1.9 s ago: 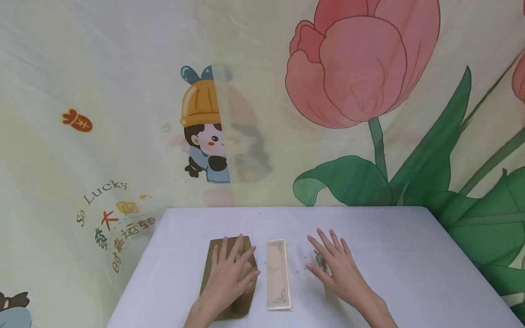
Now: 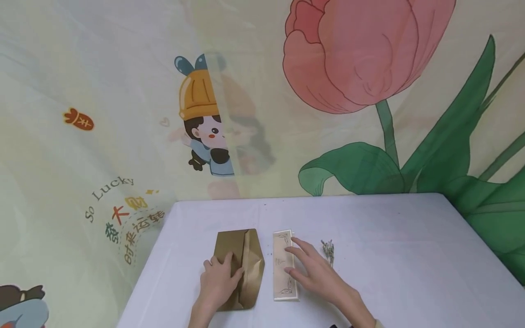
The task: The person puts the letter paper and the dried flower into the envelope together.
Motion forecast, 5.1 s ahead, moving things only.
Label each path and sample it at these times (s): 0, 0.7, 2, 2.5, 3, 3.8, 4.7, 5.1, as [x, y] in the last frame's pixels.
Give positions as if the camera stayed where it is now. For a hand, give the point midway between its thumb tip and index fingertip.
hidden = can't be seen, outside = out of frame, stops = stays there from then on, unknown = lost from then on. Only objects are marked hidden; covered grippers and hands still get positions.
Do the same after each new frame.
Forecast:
left hand: [235, 262] [234, 262] [234, 262] [233, 262] [234, 265] [238, 274] [241, 285] [240, 293]
right hand: [284, 261] [266, 274] [254, 286] [248, 283] stops

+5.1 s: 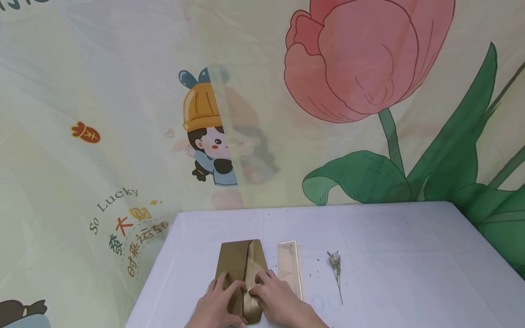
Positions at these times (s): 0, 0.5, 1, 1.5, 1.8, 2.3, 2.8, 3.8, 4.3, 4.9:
right hand: [251, 299] [251, 298] [252, 300] [254, 289] [259, 281] [268, 271] [279, 267] [287, 264] [285, 269] [289, 266]

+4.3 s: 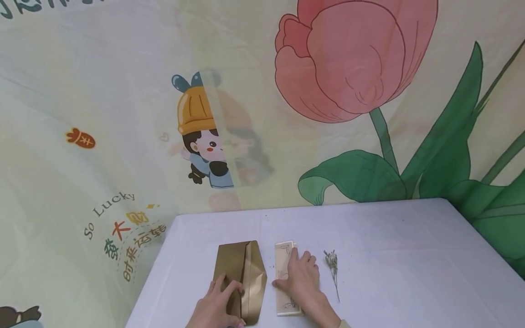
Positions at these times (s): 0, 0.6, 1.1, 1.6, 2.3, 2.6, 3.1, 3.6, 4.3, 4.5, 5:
folded cream letter paper: [287, 278] [289, 276] [290, 273] [290, 271] [292, 268] [290, 268] [279, 268] [273, 270] [264, 270] [262, 271] [259, 272]
right hand: [282, 269] [286, 266] [288, 268] [289, 261] [291, 259] [290, 259] [287, 258] [286, 260] [279, 262] [278, 262] [275, 263]

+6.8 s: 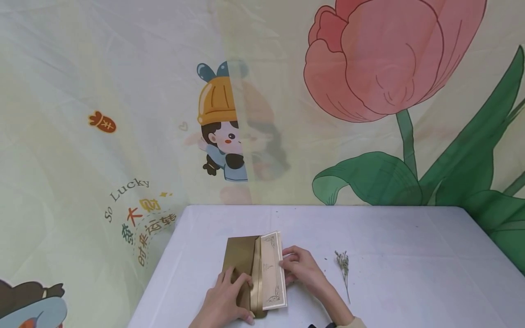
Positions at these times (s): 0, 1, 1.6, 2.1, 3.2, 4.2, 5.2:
folded cream letter paper: [273, 271] [267, 274] [265, 274] [261, 275] [257, 276] [255, 277] [254, 262]
right hand: [278, 260] [271, 265] [269, 266] [267, 267] [260, 269] [255, 275] [252, 274]

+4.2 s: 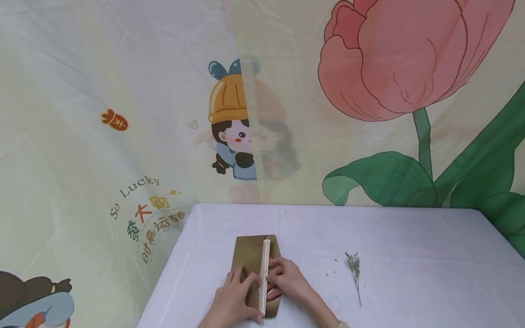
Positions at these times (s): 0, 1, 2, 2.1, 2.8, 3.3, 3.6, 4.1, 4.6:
folded cream letter paper: [264, 277] [263, 262] [264, 252] [264, 251] [264, 245] hidden hidden hidden hidden
right hand: [265, 275] [261, 273] [257, 269] [257, 268] [255, 269] [255, 272] [257, 272] [265, 273] [277, 274]

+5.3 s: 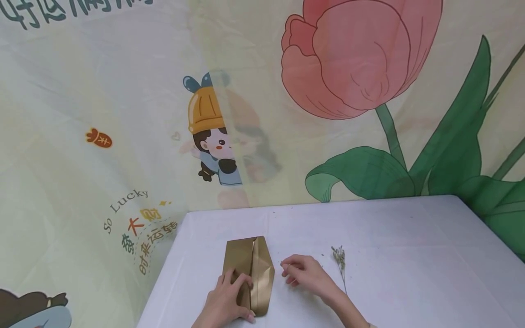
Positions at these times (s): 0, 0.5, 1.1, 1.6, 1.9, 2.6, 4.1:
dried flower sprig: [340, 264] [340, 264] [340, 264] [339, 260] [339, 257] stops
right hand: [281, 268] [296, 267] [304, 261] [315, 256] [319, 257] [338, 252] [339, 260]

